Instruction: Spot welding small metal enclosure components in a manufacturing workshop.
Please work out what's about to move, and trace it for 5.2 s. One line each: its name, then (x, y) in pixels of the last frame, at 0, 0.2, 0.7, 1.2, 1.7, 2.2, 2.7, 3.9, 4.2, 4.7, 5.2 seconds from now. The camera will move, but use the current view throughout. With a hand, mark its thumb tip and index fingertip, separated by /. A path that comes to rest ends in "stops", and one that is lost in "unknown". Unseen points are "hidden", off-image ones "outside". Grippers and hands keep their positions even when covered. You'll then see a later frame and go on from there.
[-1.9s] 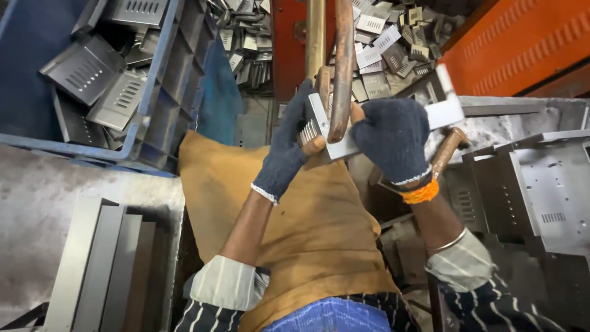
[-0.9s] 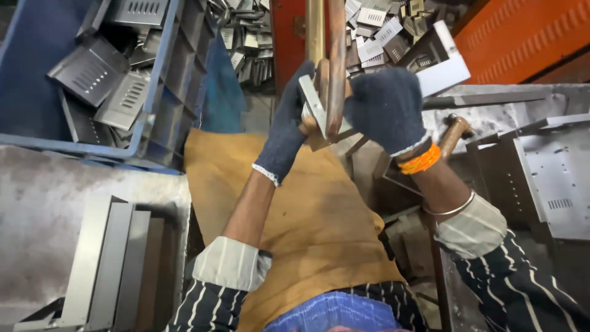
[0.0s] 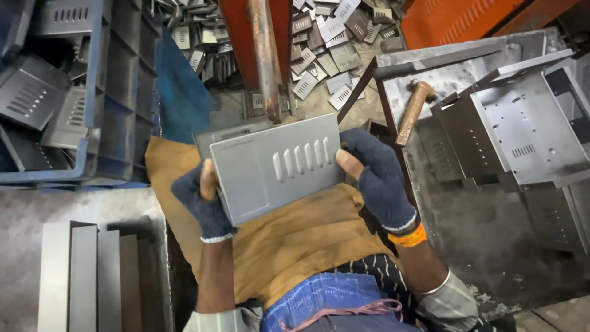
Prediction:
steel enclosure with louvered end: (272, 166) (262, 153) (180, 72) (185, 70) (190, 74) (195, 65) (191, 52) (278, 187) (477, 193) outside outside
left hand: (206, 161)/(213, 188) (227, 141)/(225, 165) (255, 92)/(229, 110) (258, 89)/(234, 106) (259, 90)/(236, 104) (262, 95)/(243, 99) (263, 85)/(248, 87) (321, 174)/(305, 186) (468, 235)/(447, 228) (429, 180)/(415, 176) (419, 173)/(410, 171)
right hand: (341, 154)/(339, 149) (346, 152)/(342, 141) (282, 128)/(290, 75) (290, 125)/(298, 79) (285, 130)/(298, 78) (295, 120)/(297, 76) (326, 89)/(306, 71) (361, 167)/(354, 109) (546, 171)/(515, 168) (506, 132)/(543, 119) (509, 126)/(538, 123)

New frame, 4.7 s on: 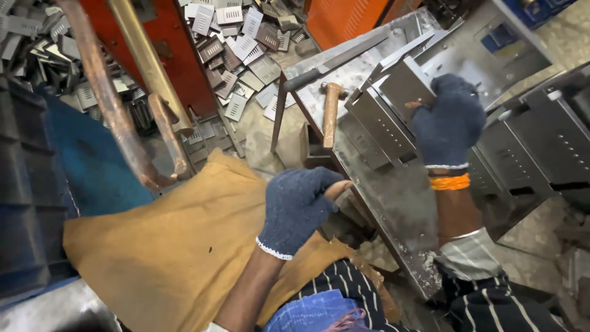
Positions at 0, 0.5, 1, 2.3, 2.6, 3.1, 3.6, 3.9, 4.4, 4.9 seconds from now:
steel enclosure with louvered end: (466, 69) (464, 73) (390, 110) stops
bent sheet-metal chassis: outside outside outside outside (48, 216) (103, 196) (110, 198) (91, 205) (122, 125) (212, 121)
small louvered metal panel: outside outside outside outside outside outside outside outside outside (168, 211)
left hand: (349, 185)/(337, 184) (341, 180)/(334, 179) (176, 223)/(179, 219) outside outside outside outside outside outside (166, 212)/(188, 190)
right hand: (412, 106)/(435, 87) (409, 102)/(431, 93) (207, 220)/(199, 217) outside (119, 242)/(138, 215) (141, 223)/(161, 202) (148, 224)/(167, 206) (135, 231)/(158, 215) (187, 158)/(190, 122) (236, 146)/(231, 123)

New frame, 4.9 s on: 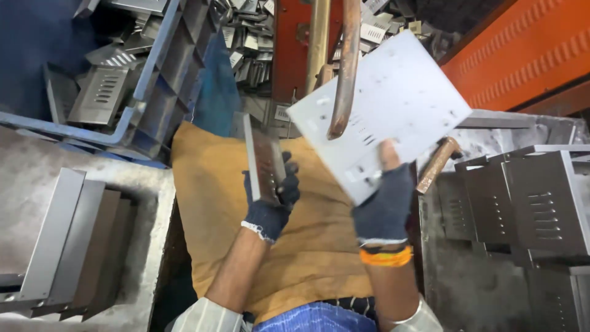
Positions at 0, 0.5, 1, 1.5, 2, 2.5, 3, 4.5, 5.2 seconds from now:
bent sheet-metal chassis: (380, 115) (364, 121) (364, 125) (364, 95) (379, 75) (386, 74) (378, 111) (378, 86) (354, 74)
small louvered metal panel: (263, 161) (263, 167) (300, 165) (288, 120) (303, 89) (308, 89) hidden (374, 164) hidden
left hand: (262, 162)/(286, 155) (252, 164)/(288, 164) (278, 139)/(300, 144) (320, 156)/(277, 109) (327, 121)/(286, 77) (328, 122)/(291, 73) (214, 74)/(237, 57) (315, 150)/(322, 134) (335, 164)/(319, 125)
right hand: (387, 148)/(384, 125) (357, 168)/(368, 147) (354, 173)/(368, 147) (362, 146)/(366, 127) (372, 120)/(370, 102) (371, 122)/(383, 102) (393, 156)/(390, 130) (402, 106)/(403, 86) (386, 77)/(380, 66)

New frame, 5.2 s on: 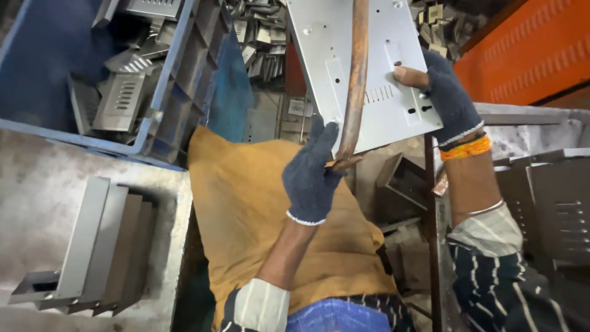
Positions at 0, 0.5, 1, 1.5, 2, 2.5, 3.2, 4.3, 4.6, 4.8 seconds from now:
bent sheet-metal chassis: (369, 74) (358, 82) (337, 77) (372, 96) (397, 132) (408, 127) (401, 131) (288, 158) (272, 106) (268, 100)
small louvered metal panel: hidden hidden hidden (347, 166) (326, 130) (327, 135) (315, 147) (353, 187) (359, 135) (359, 127)
left hand: (347, 165)/(331, 126) (318, 166)/(296, 119) (279, 153)/(269, 125) (337, 151)/(294, 128) (339, 145)/(323, 91) (336, 163)/(326, 94) (285, 144)/(316, 112) (308, 156)/(280, 174) (323, 119)/(293, 126) (320, 116)/(295, 120)
right hand: (402, 75)/(396, 63) (390, 94)/(392, 75) (373, 95)/(363, 77) (416, 120)/(395, 111) (372, 116)/(379, 135) (368, 123)/(386, 141) (364, 139)/(376, 143) (398, 174)/(401, 153) (343, 162)/(359, 110) (336, 160)/(355, 108)

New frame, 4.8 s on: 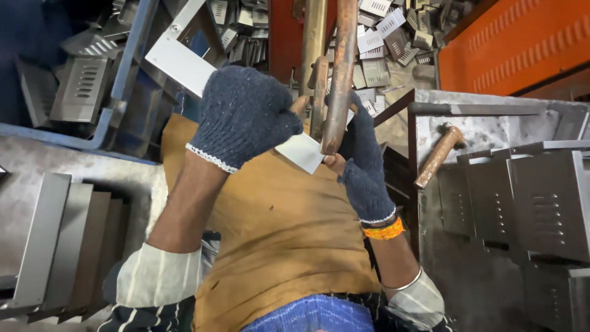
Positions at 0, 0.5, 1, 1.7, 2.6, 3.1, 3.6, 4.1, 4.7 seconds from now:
bent sheet-metal chassis: (244, 92) (250, 97) (256, 85) (272, 160) outside outside hidden hidden hidden
small louvered metal panel: (347, 122) (347, 126) (351, 142) (358, 167) outside outside hidden hidden hidden
bent sheet-metal chassis: (41, 240) (41, 240) (41, 240) (41, 240) (41, 240) (41, 240) (41, 240) outside (187, 89)
left hand: (304, 109)/(277, 114) (305, 105)/(279, 116) (315, 99)/(293, 103) (320, 161)/(305, 167) (542, 330)/(537, 313) (408, 219)/(420, 208) (152, 201)/(125, 188) (21, 272)/outside (78, 90)/(67, 79)
right hand: (322, 158)/(343, 100) (325, 154)/(348, 105) (363, 138)/(362, 92) (356, 190)/(382, 124) outside (554, 198)/(545, 199) (222, 244)/(228, 237) (106, 294)/(76, 273) (216, 145)/(246, 131)

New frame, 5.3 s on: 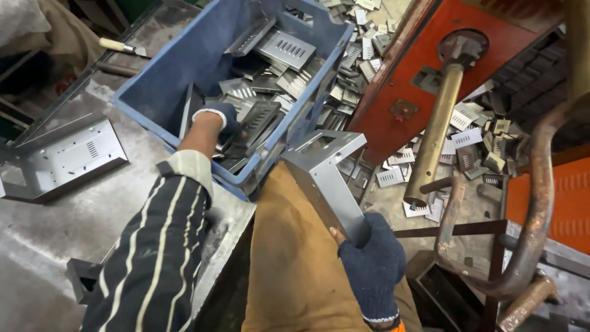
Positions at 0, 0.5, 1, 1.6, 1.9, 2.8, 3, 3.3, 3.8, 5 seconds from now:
bent sheet-metal chassis: (327, 184) (338, 194) outside (500, 271) (503, 272) (518, 234) (515, 221) (516, 216) (531, 217) (531, 240)
small louvered metal panel: (232, 129) (214, 93) (306, 216) (370, 260) (387, 263) (412, 218) (415, 200) (416, 191) (418, 192) (467, 302)
left hand: (241, 137)/(230, 127) (203, 132)/(215, 115) (311, 224)/(346, 213) (357, 251)/(380, 264) (377, 254)/(395, 258) (456, 288)/(405, 203) (456, 266)/(405, 188) (454, 262)/(406, 181) (448, 259)/(411, 183) (432, 259)/(442, 246)
right hand: (334, 231)/(360, 227) (343, 246)/(367, 241) outside (487, 329)/(486, 294) (487, 331)/(493, 294) (501, 281)/(496, 252) (505, 265)/(497, 233) (491, 256)/(485, 237) (508, 263)/(510, 236) (546, 275)/(552, 245)

